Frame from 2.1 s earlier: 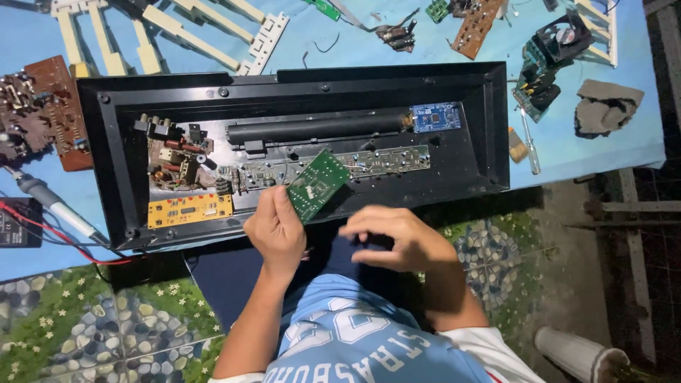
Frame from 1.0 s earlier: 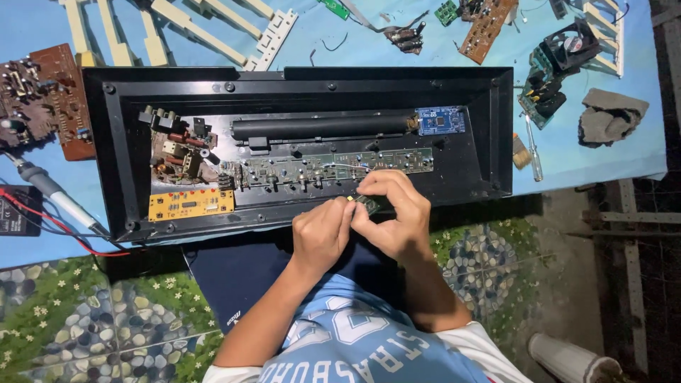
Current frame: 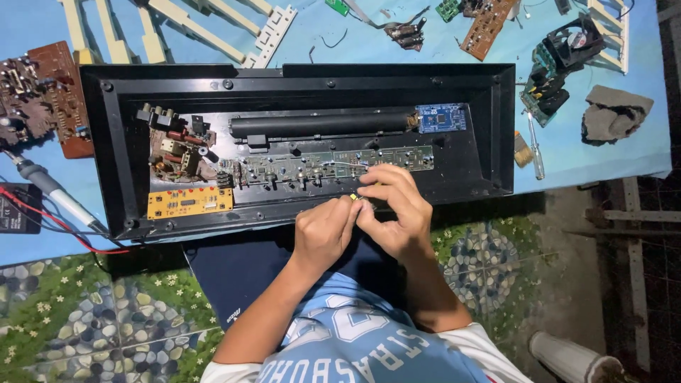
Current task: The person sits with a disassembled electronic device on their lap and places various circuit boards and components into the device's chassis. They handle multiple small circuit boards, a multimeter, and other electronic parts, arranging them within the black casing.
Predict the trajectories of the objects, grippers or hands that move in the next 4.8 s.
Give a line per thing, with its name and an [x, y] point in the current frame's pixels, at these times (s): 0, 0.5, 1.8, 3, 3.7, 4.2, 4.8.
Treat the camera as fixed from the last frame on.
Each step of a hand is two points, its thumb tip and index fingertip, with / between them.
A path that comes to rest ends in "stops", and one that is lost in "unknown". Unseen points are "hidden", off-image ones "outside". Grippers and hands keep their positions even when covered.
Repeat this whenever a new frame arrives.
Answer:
green-backed tan circuit board with yellow components: [361, 200] [364, 204] [361, 188] [322, 183] [344, 187] [364, 216] [443, 211]
left hand: [359, 202]/[350, 213] [358, 196]/[351, 213] [353, 192]/[344, 216] [277, 188]/[292, 201] [294, 177]/[310, 205] [336, 189]/[349, 212] [335, 198]/[355, 216]
right hand: [359, 199]/[359, 194] [379, 188]/[366, 180] [361, 191]/[361, 190] [394, 200]/[399, 211] [352, 251]/[344, 243] [371, 228]/[402, 188] [471, 212]/[479, 198]

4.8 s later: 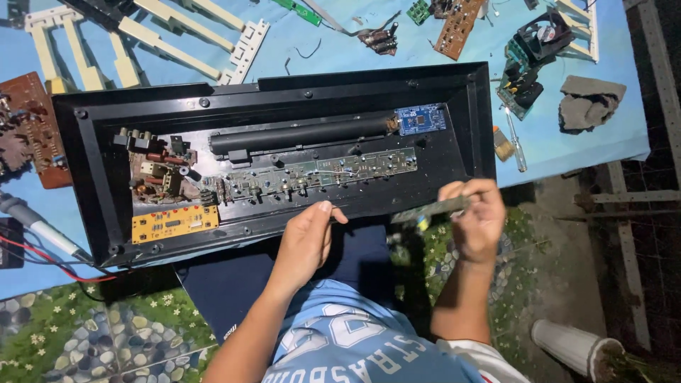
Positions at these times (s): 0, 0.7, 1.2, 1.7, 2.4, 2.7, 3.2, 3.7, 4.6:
green-backed tan circuit board with yellow components: [431, 211] [451, 159] [451, 158] [450, 154] [448, 150] [448, 149] [447, 148] [449, 151] [352, 202]
left hand: [324, 206]/[344, 222] [297, 207]/[319, 224] [297, 209]/[318, 226] [301, 208]/[322, 223] [300, 206]/[321, 221] [299, 204]/[320, 218] [295, 202]/[316, 218] [293, 202]/[312, 203] [308, 173]/[348, 212]
right hand: [458, 209]/[465, 195] [464, 177]/[466, 189] [438, 170]/[461, 157] [434, 162]/[457, 163] [442, 165]/[459, 151] [441, 165]/[459, 152] [456, 165]/[465, 150] [464, 165]/[463, 160] [390, 182]/[380, 175]

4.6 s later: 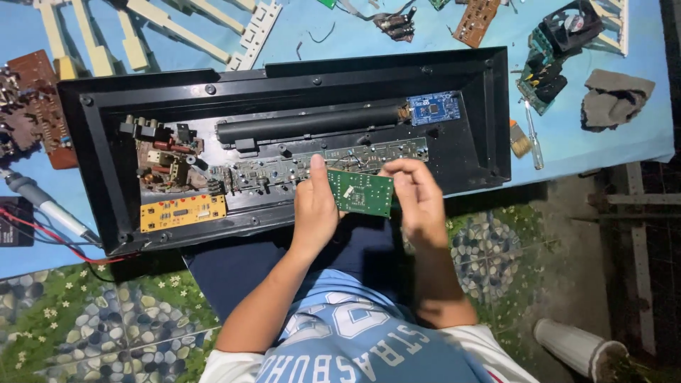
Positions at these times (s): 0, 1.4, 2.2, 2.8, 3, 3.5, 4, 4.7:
green-backed tan circuit board with yellow components: [359, 194] [361, 203] [359, 203] [363, 200] [364, 199] [311, 178] [326, 192] [389, 230]
left hand: [315, 162]/[354, 204] [329, 161]/[351, 211] [329, 159]/[349, 207] [328, 162]/[348, 212] [328, 160]/[349, 211] [247, 165]/[297, 195] [270, 172]/[319, 188] [324, 247]/[358, 207]
right hand: [400, 174]/[389, 167] [390, 194]/[393, 197] [382, 190]/[390, 193] [389, 187]/[396, 194] [392, 188]/[398, 195] [372, 247]/[371, 251] [326, 255]/[322, 253] [396, 244]/[391, 223]

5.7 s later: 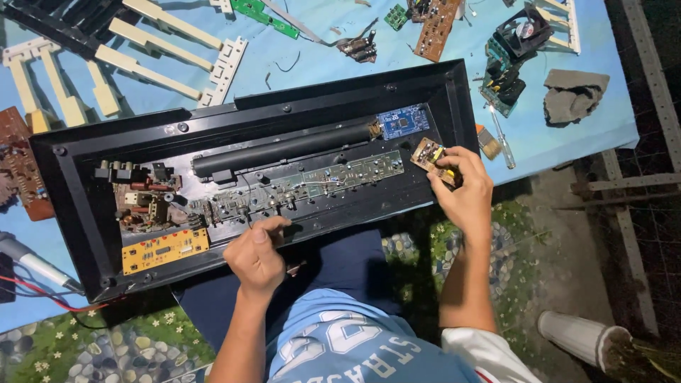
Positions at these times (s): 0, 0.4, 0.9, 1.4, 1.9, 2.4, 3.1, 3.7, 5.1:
left hand: [253, 231]/[289, 227] [249, 228]/[288, 225] [251, 225]/[288, 223] [250, 223]/[288, 222] [248, 223]/[286, 223] [247, 224]/[285, 223] [250, 222]/[286, 220] [252, 218]/[282, 220] [298, 216]/[304, 239]
right hand: [431, 175]/[440, 165] [452, 173]/[445, 160] [436, 175]/[446, 164] [431, 166]/[441, 164] [427, 171]/[435, 160] [429, 174]/[432, 159] [435, 173]/[432, 159] [438, 176]/[438, 160] [407, 136]/[434, 99]

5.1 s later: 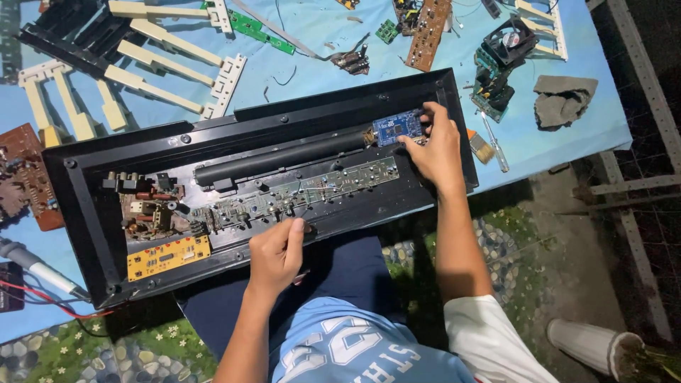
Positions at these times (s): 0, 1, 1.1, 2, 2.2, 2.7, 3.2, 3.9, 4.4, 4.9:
blue circuit board: [398, 128] [429, 147] [430, 147] [439, 78] [436, 45] [416, 51] [410, 45] stops
small green circuit board: [387, 32] [387, 32] [387, 32] [387, 32] [387, 32] [387, 32] [387, 32] [393, 25] [410, 110] [408, 120]
right hand: [401, 143]/[426, 107] [452, 146]/[457, 147] [453, 148]/[457, 148] [456, 77]/[460, 64] [446, 41]/[450, 28] [429, 41]/[427, 36] [401, 33]/[404, 9] [403, 31]/[400, 27] [425, 118]/[423, 112] [424, 129]/[419, 122]

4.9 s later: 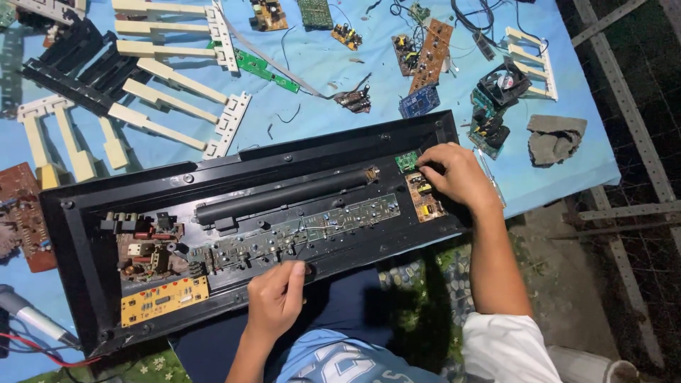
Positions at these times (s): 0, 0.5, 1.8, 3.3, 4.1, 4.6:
small green circuit board: [408, 161] [410, 157] hidden [393, 80] stops
small yellow circuit board with black components: [346, 36] [346, 36] [343, 35] [412, 139] [409, 161] [409, 159]
right hand: [424, 169]/[418, 163] [421, 165]/[417, 157] [350, 50]/[357, 26] [427, 146]/[427, 129] [423, 162]/[427, 151] [422, 158]/[430, 152]

